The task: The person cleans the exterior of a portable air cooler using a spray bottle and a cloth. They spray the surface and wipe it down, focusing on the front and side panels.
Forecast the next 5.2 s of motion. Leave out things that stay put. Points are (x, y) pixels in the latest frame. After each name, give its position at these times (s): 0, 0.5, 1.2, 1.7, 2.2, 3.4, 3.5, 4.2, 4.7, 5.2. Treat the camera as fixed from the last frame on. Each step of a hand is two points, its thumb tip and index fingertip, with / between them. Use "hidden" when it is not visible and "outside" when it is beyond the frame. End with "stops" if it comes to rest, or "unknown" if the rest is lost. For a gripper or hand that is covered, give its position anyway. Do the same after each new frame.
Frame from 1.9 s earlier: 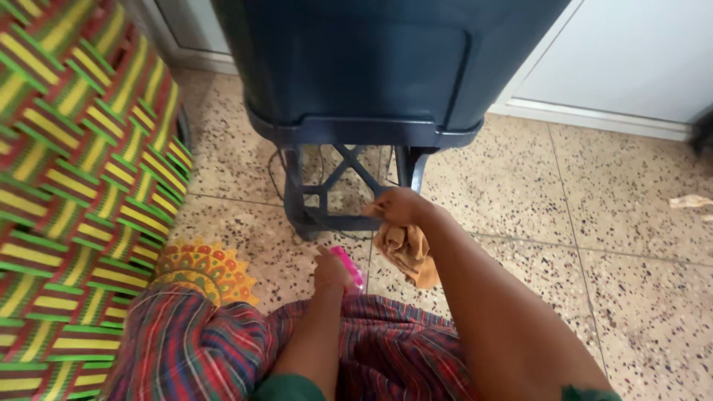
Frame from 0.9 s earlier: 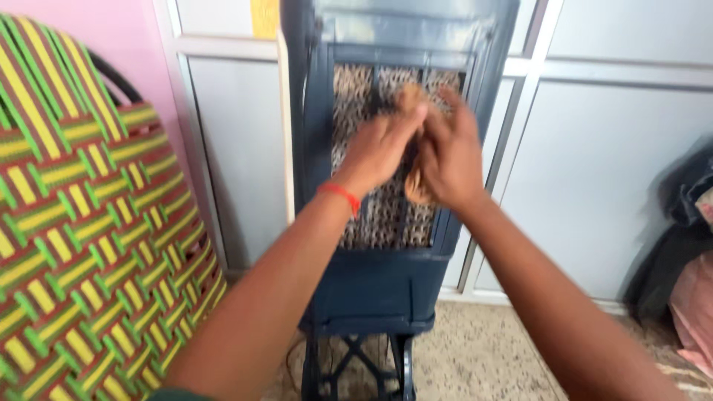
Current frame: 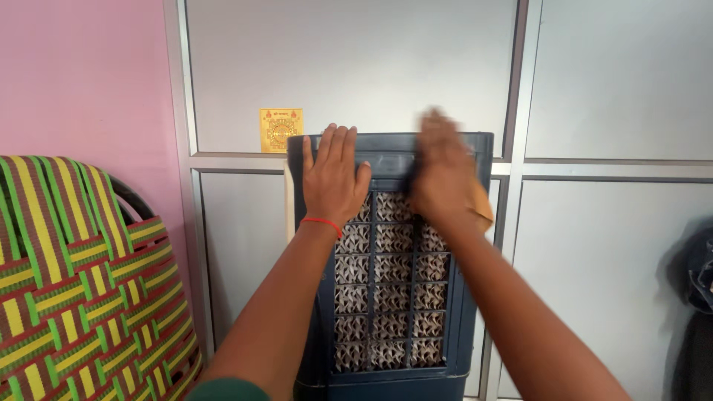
tan cleaning cloth: (455, 184) (475, 200) (463, 225) (399, 183) (297, 181) (310, 167) (308, 192) (411, 175) (413, 208) (459, 191)
left hand: (364, 164)/(352, 131) (362, 164)/(356, 132) (364, 165)/(358, 133) (432, 186)/(402, 131) (340, 174)/(334, 132) (326, 183)/(319, 144) (321, 210)/(318, 170) (363, 153)/(347, 130) (357, 156)/(339, 130) (395, 147)/(368, 121)
right hand: (424, 162)/(422, 121) (454, 188)/(443, 133) (448, 226)/(435, 164) (438, 129)/(393, 121) (399, 163)/(413, 127) (399, 169)/(414, 133) (398, 171)/(413, 134) (379, 166)/(389, 124) (380, 213)/(354, 182) (450, 195)/(414, 143)

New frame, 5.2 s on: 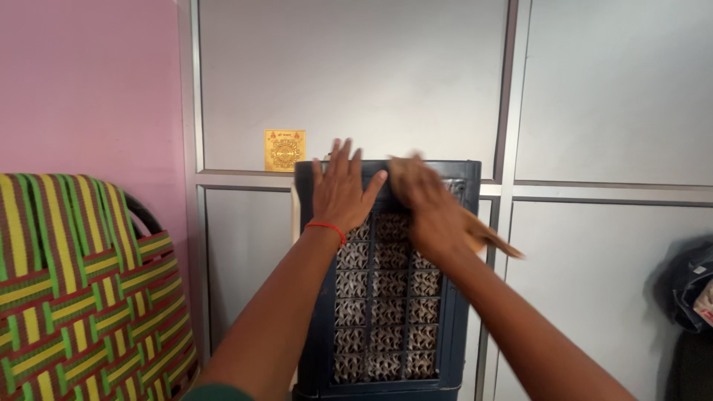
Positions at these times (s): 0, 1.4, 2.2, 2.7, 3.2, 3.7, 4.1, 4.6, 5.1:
tan cleaning cloth: (443, 212) (467, 210) (468, 229) (478, 201) (426, 244) (487, 251) (468, 199) (465, 266) (477, 258)
left hand: (384, 171)/(359, 147) (383, 193)/(365, 154) (380, 193)/(364, 153) (384, 193)/(366, 153) (386, 186)/(365, 152) (386, 192)/(368, 155) (387, 191)/(369, 152) (387, 194)/(369, 155) (383, 206)/(370, 163)
right hand: (435, 216)/(402, 168) (449, 203)/(428, 149) (468, 247)/(471, 193) (483, 207)/(474, 151) (402, 239)/(381, 198) (476, 248)/(447, 206) (473, 196)/(449, 152) (474, 282)/(443, 246) (478, 263)/(442, 231)

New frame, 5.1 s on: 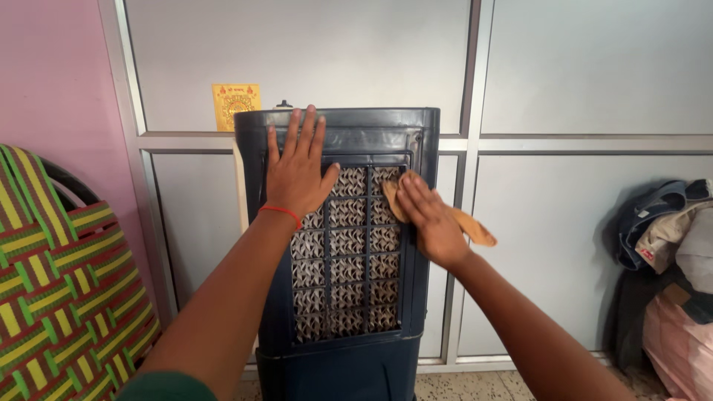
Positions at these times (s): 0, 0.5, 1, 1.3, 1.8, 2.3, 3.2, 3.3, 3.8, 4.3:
tan cleaning cloth: (432, 214) (447, 197) (436, 246) (444, 184) (433, 273) (331, 287) (269, 292) (269, 300) (275, 204) (279, 210)
left hand: (336, 165)/(319, 119) (320, 204)/(302, 160) (324, 204)/(304, 163) (322, 203)/(302, 162) (325, 210)/(304, 168) (334, 262)/(312, 226) (281, 305)/(279, 261) (277, 307)/(276, 265) (257, 164)/(297, 165) (273, 232)/(261, 206)
right hand: (434, 219)/(399, 189) (449, 194)/(404, 170) (432, 252)/(399, 227) (440, 190)/(408, 158) (433, 280)/(400, 250) (349, 226)/(319, 227) (336, 208)/(329, 199) (325, 220)/(321, 207) (285, 219)/(285, 176) (268, 259)/(270, 210)

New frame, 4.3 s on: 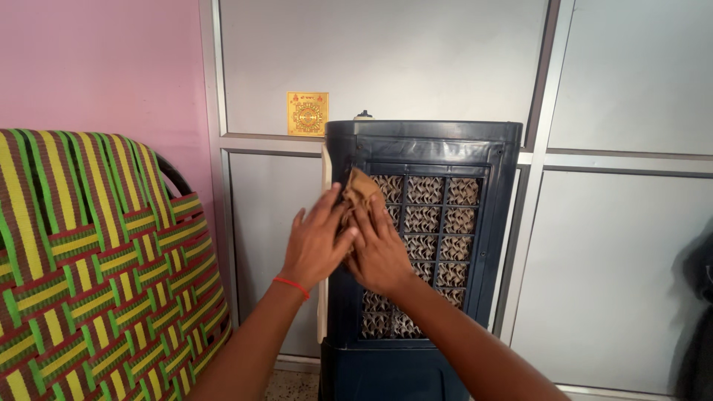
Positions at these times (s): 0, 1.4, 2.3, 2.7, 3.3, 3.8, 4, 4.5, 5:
tan cleaning cloth: (359, 206) (367, 318) (483, 269) (503, 211) (503, 224) (487, 302) (502, 268) (492, 276) (505, 244)
left hand: (353, 226)/(343, 200) (369, 243)/(347, 208) (373, 250)/(366, 208) (370, 252)/(368, 207) (374, 254)/(370, 209) (371, 258)/(367, 214) (371, 263)/(370, 216) (372, 267)/(368, 220) (372, 283)/(371, 238)
right hand: (343, 252)/(350, 205) (370, 353)/(352, 325) (466, 298)/(476, 252) (489, 228)/(501, 183) (492, 243)/(501, 198) (464, 338)/(477, 287) (488, 297)/(495, 244) (474, 314)/(479, 262) (492, 266)/(492, 217)

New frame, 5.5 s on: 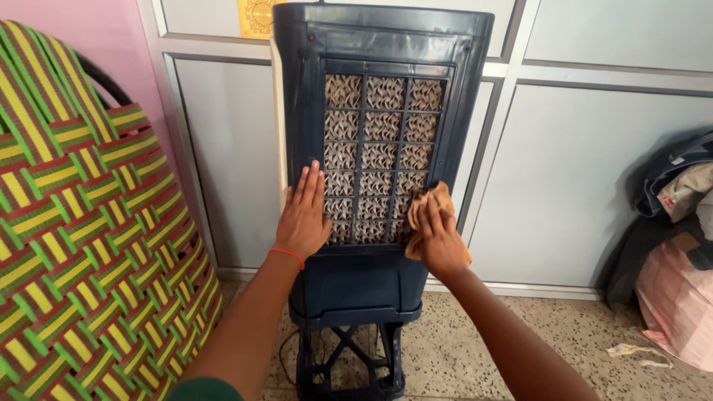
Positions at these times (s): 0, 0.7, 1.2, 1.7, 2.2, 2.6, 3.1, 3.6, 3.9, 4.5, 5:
tan cleaning cloth: (430, 221) (355, 254) (362, 256) (386, 250) (365, 252) (400, 240) (370, 258) (407, 248) (386, 249) (409, 250) (345, 251)
left hand: (326, 218)/(319, 173) (333, 223)/(318, 189) (335, 224)/(317, 188) (336, 226)/(318, 190) (334, 228)/(315, 192) (340, 235)/(320, 204) (341, 260)/(324, 232) (329, 269)/(317, 235) (330, 267)/(316, 233) (326, 270)/(316, 233) (324, 268)/(313, 232)
right hand: (424, 242)/(421, 206) (332, 267)/(317, 239) (338, 276)/(322, 245) (371, 275)/(364, 234) (348, 272)/(348, 237) (388, 255)/(398, 226) (361, 268)/(350, 237) (399, 251)/(400, 234) (389, 254)/(383, 233) (409, 254)/(403, 234) (344, 268)/(338, 241)

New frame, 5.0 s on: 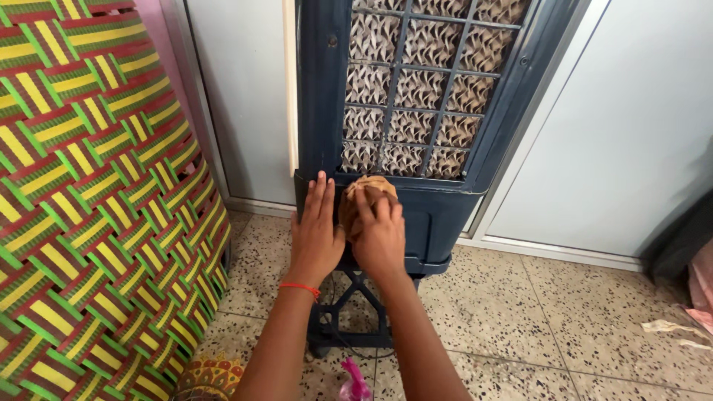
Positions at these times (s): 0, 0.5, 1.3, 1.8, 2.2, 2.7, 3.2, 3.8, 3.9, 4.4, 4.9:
tan cleaning cloth: (368, 206) (430, 218) (442, 219) (409, 217) (412, 220) (437, 221) (366, 217) (398, 222) (372, 219) (444, 229) (392, 222)
right hand: (364, 227)/(360, 193) (433, 220)/(429, 193) (446, 215)/(443, 189) (412, 210)/(405, 189) (414, 216)/(414, 189) (438, 206)/(435, 193) (369, 224)/(362, 193) (402, 219)/(402, 195) (377, 222)/(371, 193) (458, 217)/(450, 195) (405, 222)/(390, 194)

